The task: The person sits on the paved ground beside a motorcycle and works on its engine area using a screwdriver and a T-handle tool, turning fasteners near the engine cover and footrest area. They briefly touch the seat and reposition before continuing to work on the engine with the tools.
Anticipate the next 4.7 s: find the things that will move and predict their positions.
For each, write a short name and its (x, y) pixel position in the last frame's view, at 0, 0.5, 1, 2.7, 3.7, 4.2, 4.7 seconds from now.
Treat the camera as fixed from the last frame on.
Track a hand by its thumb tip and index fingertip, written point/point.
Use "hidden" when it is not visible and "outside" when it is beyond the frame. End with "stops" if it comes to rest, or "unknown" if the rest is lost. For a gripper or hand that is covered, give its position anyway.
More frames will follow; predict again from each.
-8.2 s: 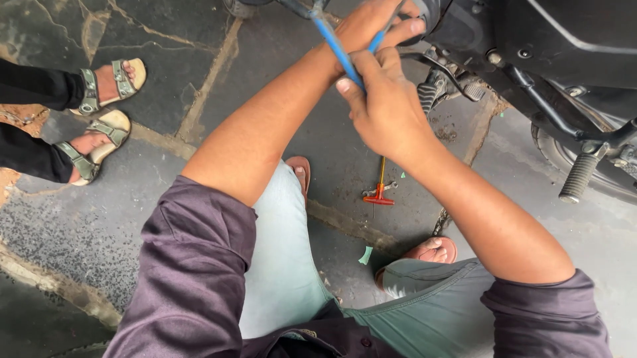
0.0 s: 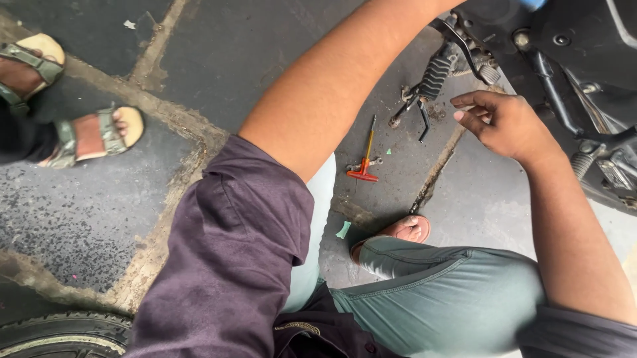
right hand: (457, 118)/(456, 104) (451, 120)/(450, 106) (453, 120)/(452, 107) (442, 118)/(442, 103) (464, 16)/outside (476, 6)/outside (479, 2)/outside

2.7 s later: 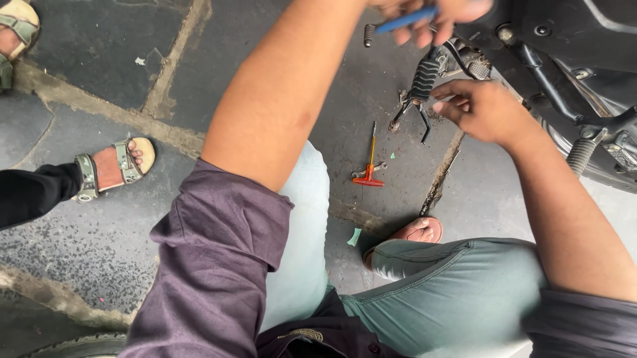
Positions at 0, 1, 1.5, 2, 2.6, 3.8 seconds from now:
blue T-handle socket wrench: (413, 18) hidden hidden hidden outside outside
right hand: (437, 109)/(436, 94) (444, 9)/outside outside outside outside outside

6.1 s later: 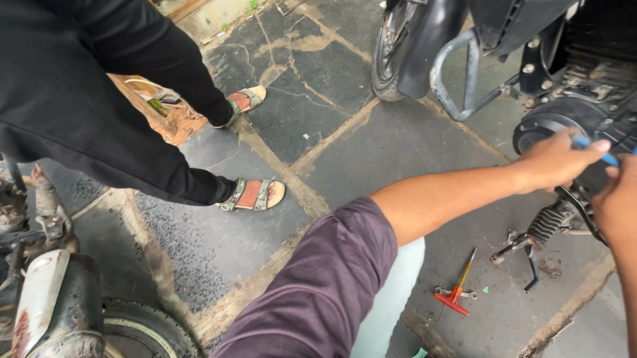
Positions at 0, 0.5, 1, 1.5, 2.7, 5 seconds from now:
blue T-handle socket wrench: (603, 154) (636, 165) outside (628, 169) outside outside
left hand: (610, 145)/(582, 152) (593, 160)/(592, 129) (619, 141)/(609, 143) (584, 131)/(581, 131) (563, 139)/(565, 132) (524, 142)/(523, 142)
right hand: (605, 190)/(615, 164) (615, 194)/(611, 186) outside (609, 189)/(621, 181) outside/(633, 185) (622, 197)/(620, 197)

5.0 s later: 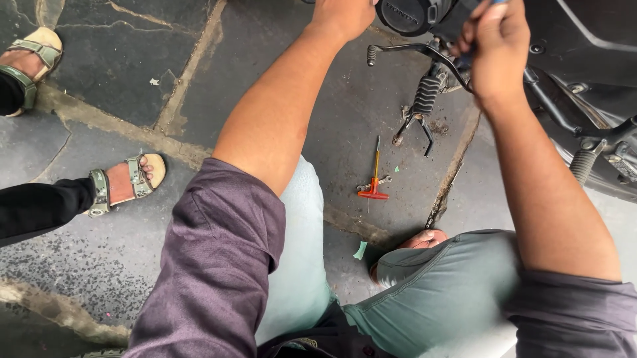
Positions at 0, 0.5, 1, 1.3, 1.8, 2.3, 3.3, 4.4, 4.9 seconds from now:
blue T-handle socket wrench: (495, 4) (484, 33) (487, 17) (480, 28) (483, 27) (479, 25) (473, 54) (476, 20) (479, 28)
right hand: (461, 35)/(461, 36) (507, 3)/(490, 9) (466, 37)/(463, 43) (458, 49)/(472, 54) (463, 48)/(474, 50) (464, 64)/(467, 58) (465, 46)/(463, 52) (458, 57)/(463, 59) (460, 63)/(468, 65)

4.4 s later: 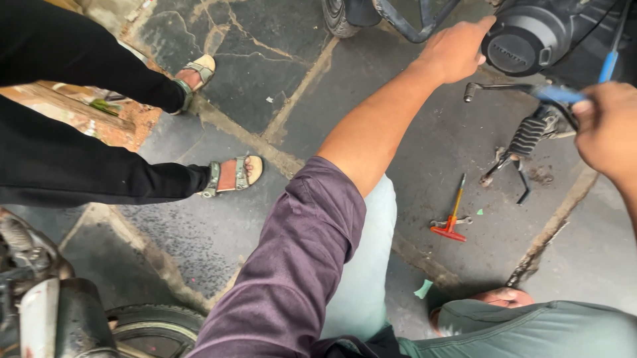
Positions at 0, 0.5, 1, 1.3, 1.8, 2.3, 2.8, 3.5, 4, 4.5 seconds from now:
blue T-handle socket wrench: (607, 68) (609, 76) (610, 82) (586, 119) (586, 102) (590, 96) (598, 103) (612, 73) (617, 76) (619, 74)
right hand: (578, 103)/(585, 106) (579, 109)/(589, 112) (580, 116)/(595, 121) (593, 100)/(580, 93) (590, 97)/(576, 100) (611, 96)/(598, 94) (623, 89)/(604, 83) (587, 101)/(597, 98) (592, 108)/(606, 107) (587, 106)/(601, 101)

